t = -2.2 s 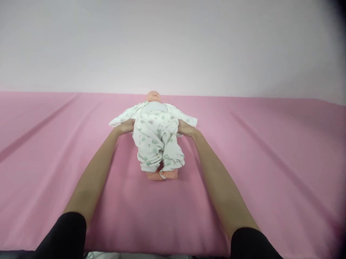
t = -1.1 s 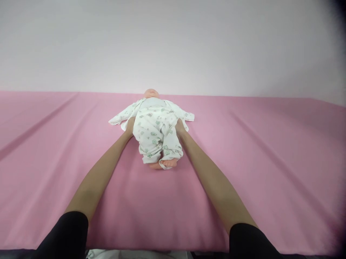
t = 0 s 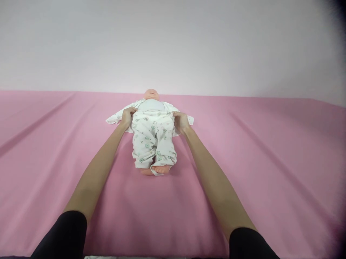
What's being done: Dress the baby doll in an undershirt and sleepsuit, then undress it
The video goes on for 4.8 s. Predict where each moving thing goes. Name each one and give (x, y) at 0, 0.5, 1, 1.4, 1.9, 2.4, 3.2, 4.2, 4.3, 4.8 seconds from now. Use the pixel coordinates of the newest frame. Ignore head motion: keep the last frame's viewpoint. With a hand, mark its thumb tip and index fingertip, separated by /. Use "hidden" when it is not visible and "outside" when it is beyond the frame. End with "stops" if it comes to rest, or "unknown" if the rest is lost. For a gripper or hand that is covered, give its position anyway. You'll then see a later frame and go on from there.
left hand: (134, 111)/(137, 114) (137, 106)/(136, 110) (138, 113)/(135, 115) (138, 109)/(134, 112) (133, 119)/(134, 116) (142, 151)/(142, 149) (149, 165)/(154, 158) (160, 166)/(153, 161) (163, 167)/(160, 162) (162, 164)/(162, 164)
right hand: (172, 116)/(172, 117) (165, 108)/(167, 112) (164, 110)/(166, 113) (168, 110)/(170, 113) (166, 113)/(164, 112) (153, 138)/(150, 140) (160, 147)/(156, 153) (168, 137)/(172, 143) (167, 136)/(172, 141) (169, 130)/(170, 134)

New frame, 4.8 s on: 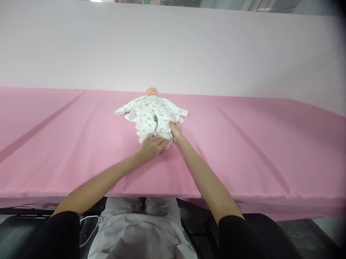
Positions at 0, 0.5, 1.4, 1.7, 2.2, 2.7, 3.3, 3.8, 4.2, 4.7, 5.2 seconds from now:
left hand: (164, 144)/(163, 145) (164, 144)/(164, 142) (162, 142)/(163, 143) (163, 145)/(163, 144) (159, 140)/(161, 139) (151, 139)/(152, 136) (150, 120)/(151, 115) (141, 111)/(140, 107) (132, 110)/(133, 114) (134, 113)/(131, 113) (134, 113)/(131, 113)

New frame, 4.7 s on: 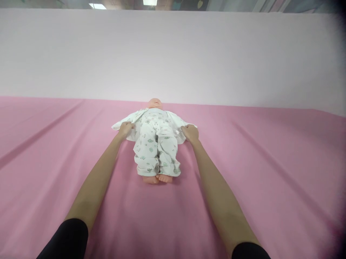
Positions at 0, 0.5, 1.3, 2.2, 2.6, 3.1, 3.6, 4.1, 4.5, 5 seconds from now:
white patterned long-sleeved baby top: (155, 117) (155, 117) (155, 120) (155, 124) stops
left hand: (134, 127)/(130, 128) (134, 127)/(131, 127) (154, 133)/(159, 129) (151, 111)/(152, 114) (155, 109)/(156, 109) (154, 111)/(156, 109) (153, 110)/(154, 108) (153, 110)/(154, 106) (153, 109)/(157, 106) (155, 110)/(156, 111)
right hand: (183, 129)/(184, 132) (181, 123)/(183, 123) (162, 127)/(158, 124) (156, 115)/(157, 115) (158, 108)/(156, 110) (158, 110)/(153, 111) (157, 111)/(155, 111) (156, 109)/(156, 111) (157, 111)/(156, 110) (158, 111)/(156, 112)

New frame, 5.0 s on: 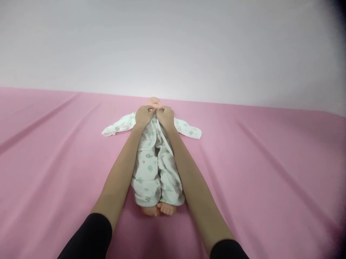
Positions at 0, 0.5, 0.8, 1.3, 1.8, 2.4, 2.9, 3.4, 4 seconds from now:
left hand: (154, 109)/(155, 110) (153, 108)/(156, 108) (154, 109)/(157, 107) (155, 108)/(155, 109) (152, 111)/(154, 108) (150, 116)/(155, 109) (145, 118)/(150, 117) (150, 119)/(146, 121) (159, 117)/(156, 119)
right hand: (158, 111)/(155, 112) (158, 109)/(158, 110) (158, 109)/(155, 110) (156, 111)/(155, 111) (157, 113)/(156, 113) (157, 113)/(153, 113) (154, 121)/(156, 121) (162, 124)/(162, 124) (159, 117)/(159, 119)

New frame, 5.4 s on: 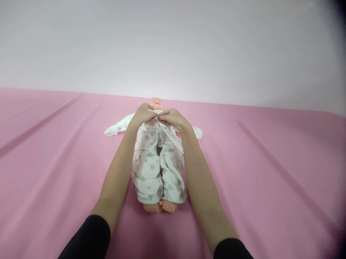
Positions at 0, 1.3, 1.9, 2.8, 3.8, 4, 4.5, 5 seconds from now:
left hand: (159, 116)/(155, 110) (156, 118)/(154, 112) (154, 121)/(152, 111) (157, 130)/(158, 130) (158, 127)/(157, 120) stops
right hand: (159, 121)/(160, 120) (158, 118)/(158, 117) (161, 123)/(163, 121) (163, 130)/(162, 131) (160, 126)/(159, 122) stops

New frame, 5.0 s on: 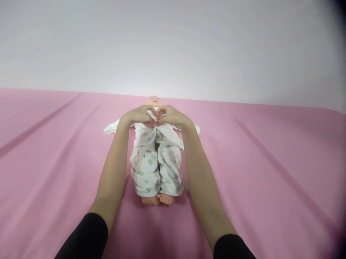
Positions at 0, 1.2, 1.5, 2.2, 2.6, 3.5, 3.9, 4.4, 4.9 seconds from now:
left hand: (157, 125)/(158, 117) (153, 127)/(161, 121) (153, 128)/(160, 122) (154, 130)/(158, 123) (152, 135)/(156, 125) (149, 139)/(147, 145) (152, 158)/(155, 153) (146, 160)/(143, 149) (144, 161)/(135, 145)
right hand: (157, 125)/(158, 117) (158, 128)/(161, 127) (159, 129)/(160, 128) (156, 127)/(159, 129) (153, 128)/(159, 129) (166, 145)/(164, 144) (162, 147)/(164, 136) (173, 145)/(177, 140) (161, 154)/(167, 141)

